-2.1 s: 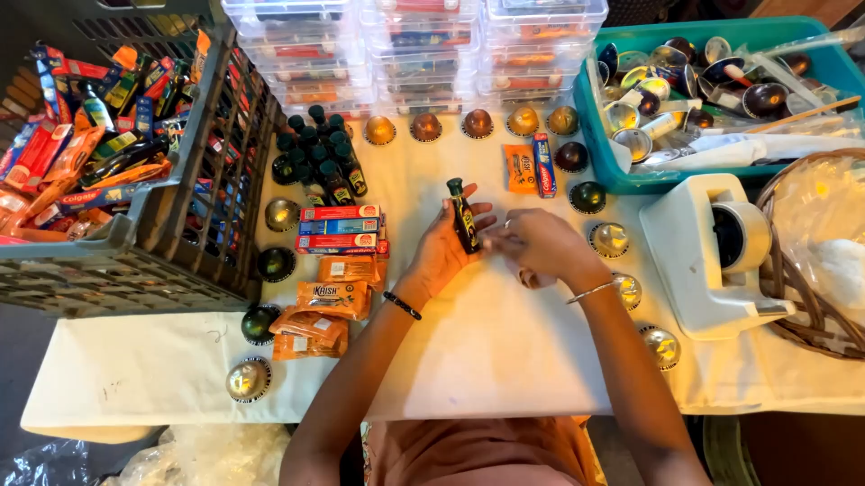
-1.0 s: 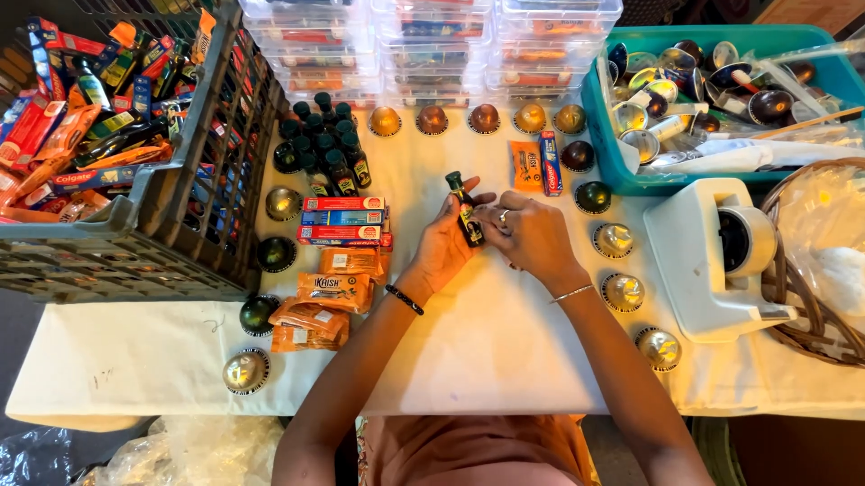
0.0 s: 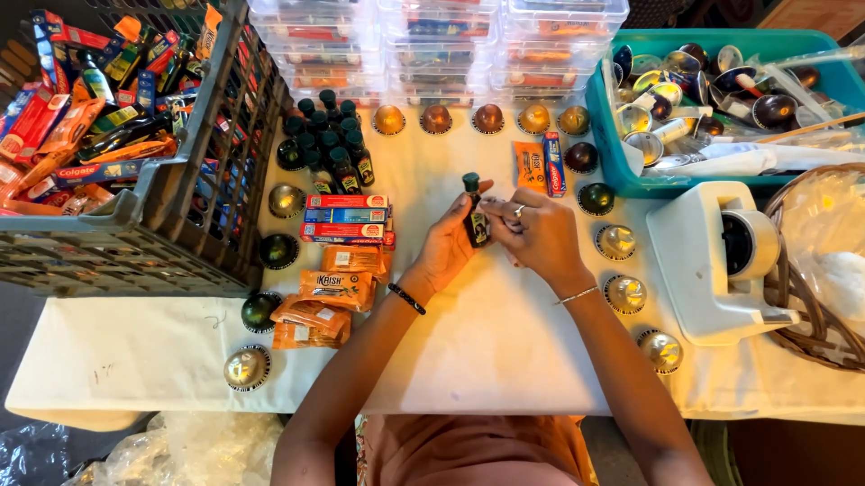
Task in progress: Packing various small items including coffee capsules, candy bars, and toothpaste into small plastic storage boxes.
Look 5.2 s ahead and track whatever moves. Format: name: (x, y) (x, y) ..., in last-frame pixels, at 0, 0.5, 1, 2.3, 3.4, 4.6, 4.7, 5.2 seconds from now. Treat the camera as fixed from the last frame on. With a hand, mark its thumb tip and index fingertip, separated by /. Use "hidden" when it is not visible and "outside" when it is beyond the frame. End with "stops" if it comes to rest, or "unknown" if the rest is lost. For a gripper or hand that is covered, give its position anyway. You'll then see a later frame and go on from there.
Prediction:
small dark green bottle: (476, 213) (470, 211) (462, 202) (478, 219) (483, 220) (481, 198) stops
left hand: (461, 197)/(488, 184) (459, 197)/(484, 184) (444, 188)/(470, 173) (469, 203)/(486, 197) (476, 207)/(489, 198) (442, 185)/(480, 184) (448, 188)/(482, 185) (443, 191)/(478, 191)
right hand: (493, 216)/(486, 206) (476, 228)/(467, 216) (474, 242)/(470, 231) (495, 209)/(489, 199) (503, 212)/(516, 217) (476, 225)/(464, 210) (493, 205)/(488, 191) (474, 228)/(475, 218)

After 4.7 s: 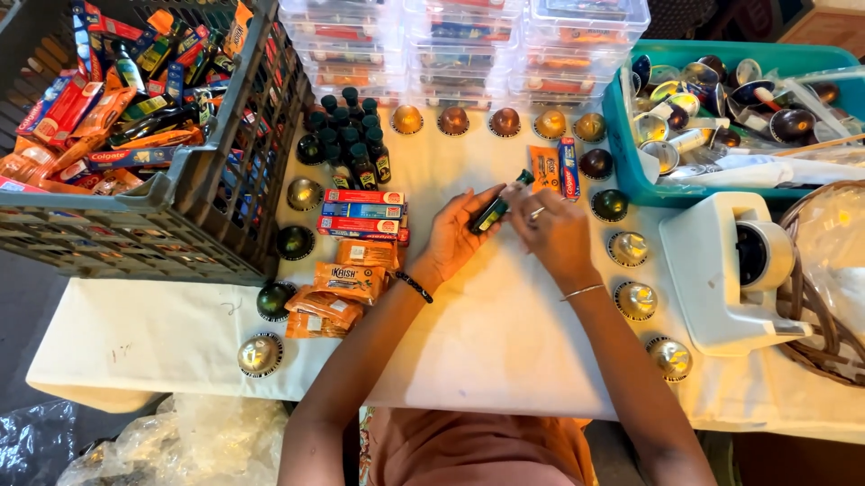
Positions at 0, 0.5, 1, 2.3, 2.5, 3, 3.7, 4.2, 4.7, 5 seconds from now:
small dark green bottle: (496, 208) (497, 203) (493, 228) (510, 206) (507, 217) (504, 218) (509, 215) (529, 227) stops
brown cloth: hidden hidden hidden hidden (572, 269) (417, 168) (426, 169) stops
white soap-like block: (856, 297) (856, 297) (856, 297) (856, 297) (856, 297) (856, 297) (856, 297) outside outside outside
left hand: (468, 189)/(501, 189) (463, 192)/(497, 194) (450, 186)/(484, 177) (496, 242)/(501, 187) (504, 256)/(503, 200) (499, 258)/(501, 220) (510, 253)/(514, 215) (849, 255)/(861, 249) (859, 241)/outside outside
right hand: (512, 208)/(509, 194) (492, 230)/(494, 220) (472, 240)/(466, 228) (497, 238)/(499, 238) (519, 253)/(529, 244) (401, 139)/(405, 131) outside outside outside outside

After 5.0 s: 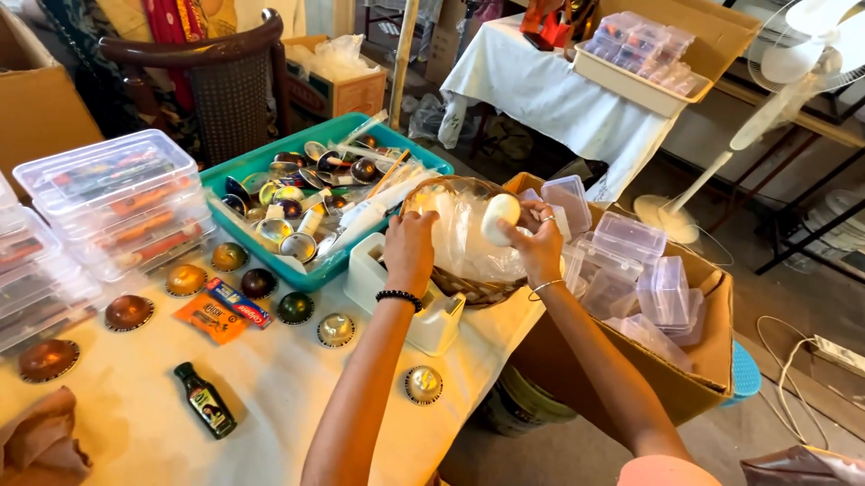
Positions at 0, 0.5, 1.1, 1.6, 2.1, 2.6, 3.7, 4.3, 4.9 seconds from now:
clear plastic pouch: hidden hidden (437, 206) (448, 218) (412, 197) (336, 225) (198, 435) (206, 422) (226, 445)
white soap-like block: (500, 217) (511, 207) (519, 205) (518, 203) (490, 217) (451, 249) (433, 261) stops
left hand: (422, 233)/(437, 215) (433, 247)/(464, 237) (439, 233)/(442, 222) (417, 236)/(447, 184) (412, 215)/(377, 173) (317, 253)/(317, 229) (171, 427)/(148, 414) (157, 428)/(142, 445) (151, 443)/(78, 423)
right hand: (498, 222)/(521, 204) (520, 209)/(549, 199) (523, 210)/(552, 197) (518, 209)/(545, 199) (481, 234)/(505, 214) (469, 250)/(458, 232) (198, 391)/(201, 365) (225, 364)/(226, 356) (208, 386)/(198, 377)

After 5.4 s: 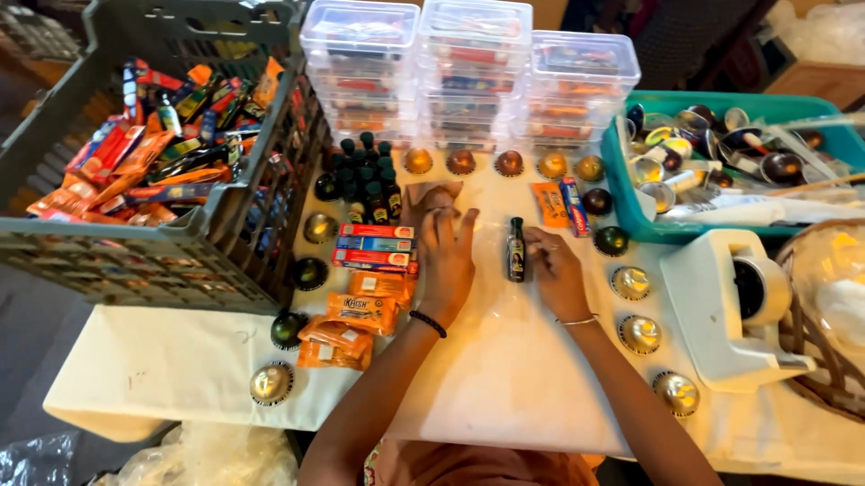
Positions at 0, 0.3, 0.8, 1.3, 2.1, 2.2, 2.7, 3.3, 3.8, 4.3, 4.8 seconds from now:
small dark green bottle: (516, 251) (517, 249) (523, 241) (563, 240) (514, 227) (512, 220) (526, 195) (552, 212) (560, 235) (521, 254) (518, 233)
clear plastic pouch: (495, 263) (506, 265) (515, 270) (504, 242) (487, 286) (488, 287) (502, 267) (503, 228) (510, 224) (502, 223) (496, 216)
left hand: (463, 242)/(473, 213) (477, 258)/(491, 248) (503, 275)/(506, 240) (506, 278)/(518, 262) (554, 330)/(519, 279) (554, 332)/(518, 280) (534, 345)/(519, 282) (515, 272)/(502, 248) (506, 266)/(504, 256) (497, 249)/(497, 247) (500, 249)/(498, 240)
right hand: (534, 242)/(529, 230) (522, 254)/(516, 240) (524, 266)/(538, 230) (550, 250)/(564, 237) (509, 232)/(508, 223) (509, 224)/(506, 216) (515, 195)/(526, 184) (553, 214)/(582, 201) (566, 232)/(588, 210) (521, 263)/(534, 241) (529, 255)/(529, 239)

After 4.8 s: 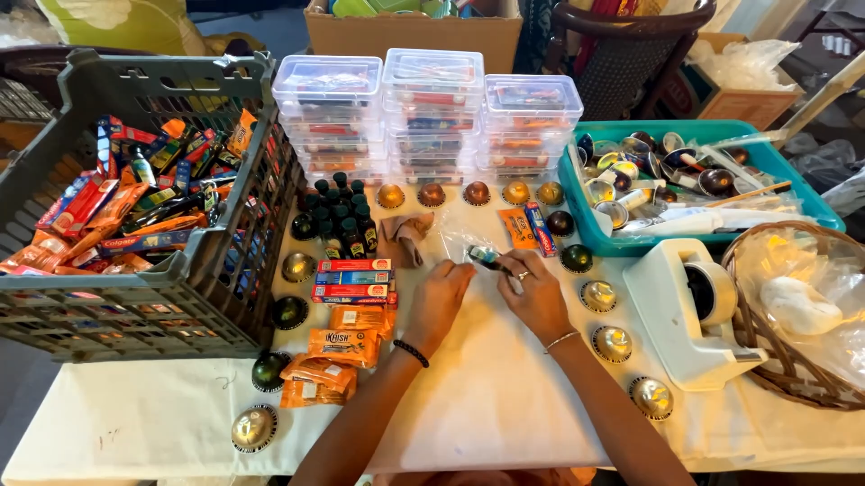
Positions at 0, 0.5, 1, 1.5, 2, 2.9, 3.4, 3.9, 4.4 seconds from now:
small dark green bottle: (488, 259) (485, 266) (466, 267) (501, 250) (472, 265) (483, 255) (487, 249) stops
clear plastic pouch: (465, 244) (470, 247) (474, 253) (479, 252) (480, 251) (475, 254) (478, 258) (474, 256) (471, 254)
left hand: (471, 275)/(469, 266) (468, 285)/(455, 247) (465, 280)/(444, 251) (467, 282)/(446, 252) (476, 282)/(446, 251) (477, 296)/(462, 283) (488, 305)/(470, 269) (485, 302)/(474, 259) (485, 301)/(474, 260)
right hand: (499, 278)/(498, 263) (499, 280)/(500, 265) (481, 299)/(485, 282) (502, 282)/(515, 280) (497, 290)/(503, 281) (499, 282)/(507, 271) (502, 284)/(516, 288) (502, 276)/(515, 269) (513, 270)/(507, 283)

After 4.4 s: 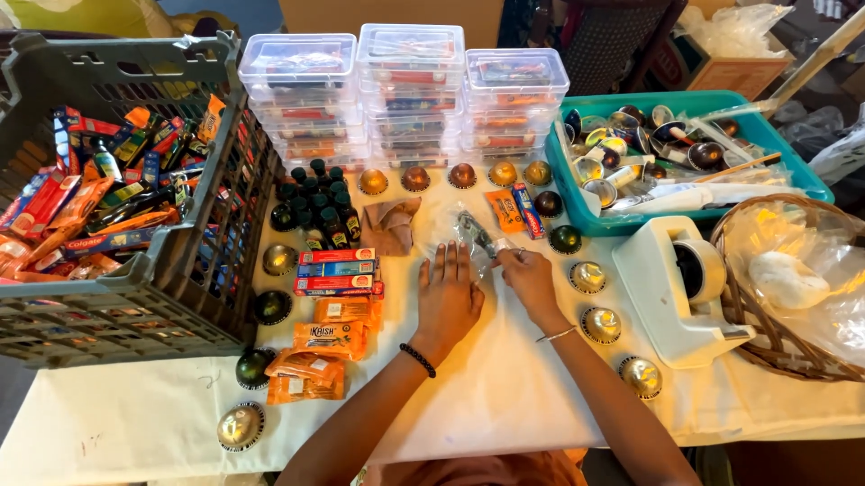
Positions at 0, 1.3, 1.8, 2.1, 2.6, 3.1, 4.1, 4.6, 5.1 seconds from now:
blue and red toothpaste box: (527, 212) (527, 212) (527, 212) (527, 212) (527, 212) (528, 211) (494, 276) (468, 257) (474, 266)
left hand: (473, 286)/(459, 245) (477, 291)/(467, 246) (479, 292)/(468, 247) (477, 292)/(468, 249) (476, 289)/(467, 256) (479, 285)/(478, 267) (474, 284)/(473, 260) (474, 281)/(475, 260) (474, 283)/(467, 251)
right hand: (500, 253)/(494, 266) (488, 291)/(487, 281) (483, 290)/(474, 258) (491, 293)/(478, 280) (512, 250)/(526, 225) (508, 243)/(518, 231) (494, 286)/(496, 282) (494, 289)/(494, 283) (500, 293)/(490, 279)

